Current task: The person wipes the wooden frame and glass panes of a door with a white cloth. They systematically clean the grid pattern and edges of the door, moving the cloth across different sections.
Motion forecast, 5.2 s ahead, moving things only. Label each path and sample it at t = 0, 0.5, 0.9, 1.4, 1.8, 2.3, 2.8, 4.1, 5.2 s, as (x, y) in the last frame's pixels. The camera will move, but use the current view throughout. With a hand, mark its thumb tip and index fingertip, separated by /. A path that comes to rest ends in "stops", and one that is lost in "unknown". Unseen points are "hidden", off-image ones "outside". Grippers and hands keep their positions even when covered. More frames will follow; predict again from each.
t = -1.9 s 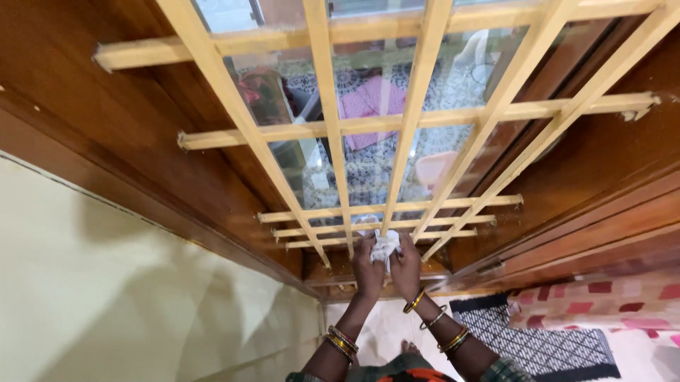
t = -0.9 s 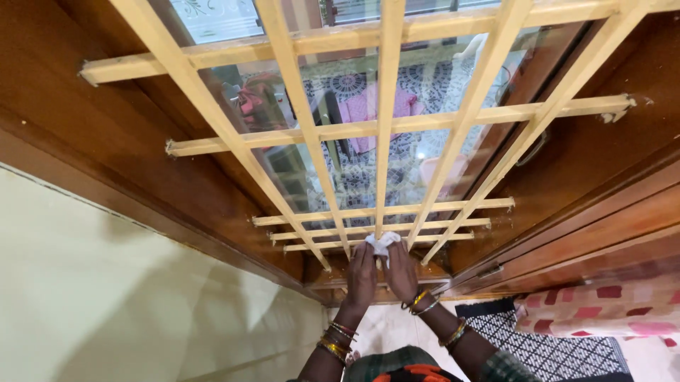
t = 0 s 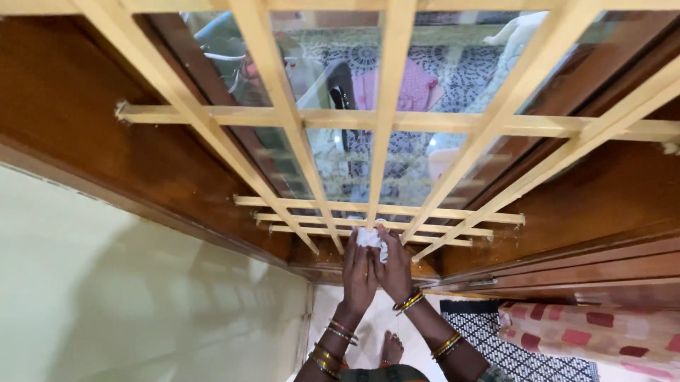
white cloth: (372, 240) (367, 247) (367, 250) (364, 247) (369, 249) (366, 256) (366, 261) (339, 206) hidden
left hand: (372, 255)/(367, 240) (367, 260)/(358, 243) (369, 258)/(361, 240) (363, 252)/(365, 244) (365, 259)/(361, 246) (363, 261)/(365, 248) (366, 265)/(366, 256) (313, 209)/(292, 187) unknown
right hand: (375, 248)/(382, 229) (377, 257)/(382, 246) (374, 255)/(378, 246) (372, 253)/(372, 246) (372, 257)/(371, 252) (366, 259)/(369, 246) (357, 265)/(357, 250) unknown

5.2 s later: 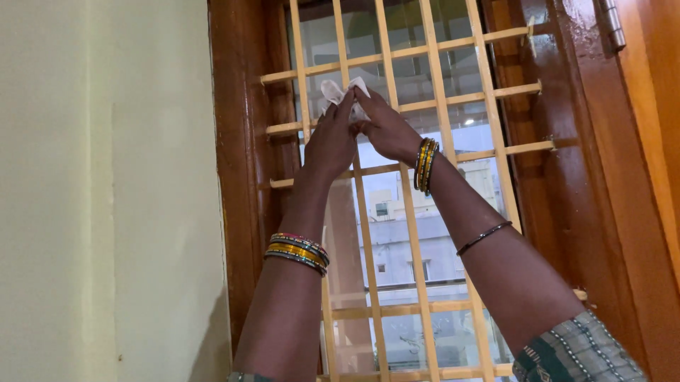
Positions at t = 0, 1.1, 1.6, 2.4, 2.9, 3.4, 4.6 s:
white cloth: (344, 95) (349, 91) (348, 134) (361, 225) (363, 283) (372, 335) outside
left hand: (354, 126)/(349, 87) (349, 122)/(339, 88) (354, 157)/(350, 136) (366, 232)/(363, 213) (370, 310)/(363, 288) (376, 367)/(376, 350) outside
right hand: (359, 125)/(353, 85) (355, 116)/(349, 90) (348, 158)/(343, 124) unknown

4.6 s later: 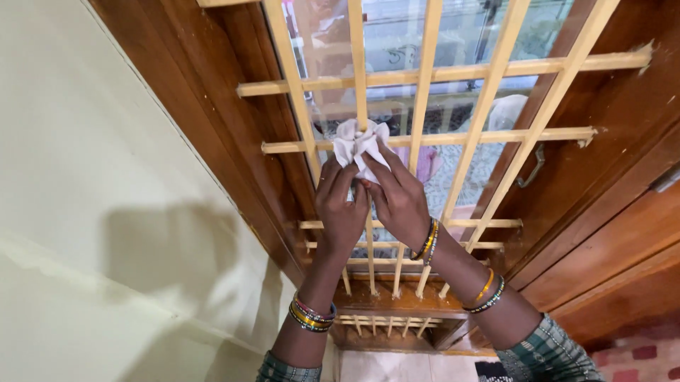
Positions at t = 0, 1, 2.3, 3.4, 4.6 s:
white cloth: (360, 146) (372, 219) (368, 247) (377, 240) (371, 241)
left hand: (360, 178)/(360, 163) (367, 230)/(367, 214) (367, 254)/(361, 239) (375, 249)/(364, 237) (364, 240)/(363, 238)
right hand: (368, 181)/(365, 152) (378, 231)/(383, 215) (383, 261)/(384, 243) (378, 246)/(380, 235) (380, 264)/(376, 240)

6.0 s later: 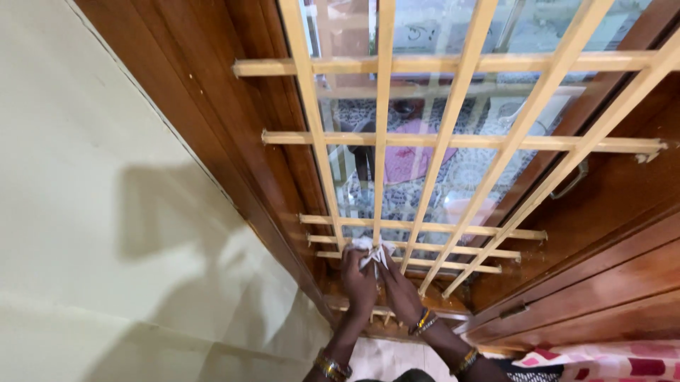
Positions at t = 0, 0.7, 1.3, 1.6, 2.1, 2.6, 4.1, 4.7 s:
white cloth: (373, 251) (372, 259) (377, 278) (375, 267) (371, 269) (371, 271) stops
left hand: (371, 260)/(366, 253) (366, 254)/(362, 250) (369, 271)/(368, 272) (369, 262)/(369, 260) (371, 279)/(360, 266) (378, 277)/(363, 263) (372, 284)/(362, 265) (373, 279)/(371, 266)
right hand: (390, 281)/(377, 258) (384, 280)/(381, 256) (388, 293)/(382, 266) (384, 286)/(380, 260) (379, 284)/(381, 263) (384, 280)/(382, 260) (381, 289)/(382, 270) (375, 287)/(370, 269)

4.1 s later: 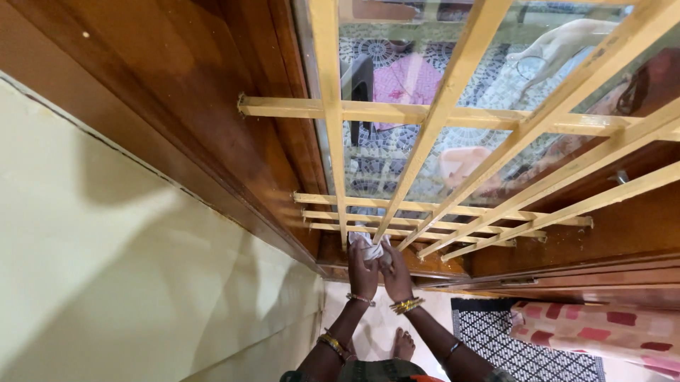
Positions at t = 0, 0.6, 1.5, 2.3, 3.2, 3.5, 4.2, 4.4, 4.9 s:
white cloth: (369, 245) (369, 246) (368, 245) (368, 254) (369, 275) (359, 271) (338, 206) hidden hidden
left hand: (372, 258)/(361, 238) (372, 250)/(369, 236) (369, 252)/(366, 242) (368, 246)/(364, 242) (374, 274)/(372, 265) (368, 267)/(363, 252) (346, 223)/(326, 190) unknown
right hand: (382, 263)/(383, 243) (374, 259)/(369, 240) (372, 260)/(368, 243) (369, 254)/(363, 252) (366, 276)/(360, 267) (358, 270)/(354, 258) (351, 261)/(346, 199) unknown

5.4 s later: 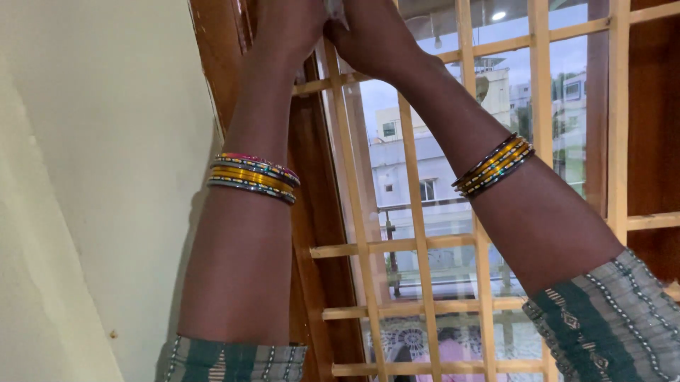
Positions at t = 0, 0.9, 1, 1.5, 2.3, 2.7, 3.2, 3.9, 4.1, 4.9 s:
white cloth: (335, 11) (322, 16) (327, 26) (335, 79) (345, 179) (353, 234) (365, 283) (378, 353) outside outside
left hand: outside/(315, 3) (308, 16)/(323, 1) (308, 37)/(324, 18) (320, 87)/(323, 81) (340, 189)/(343, 167) (356, 261)/(353, 228) (363, 308)/(356, 281) outside/(372, 377) outside outside
right hand: (329, 30)/outside (327, 51)/outside (335, 65)/(315, 5) (337, 130)/(328, 59) (351, 213)/(347, 176) (366, 272)/(363, 243) (372, 317)/(368, 296) outside outside outside

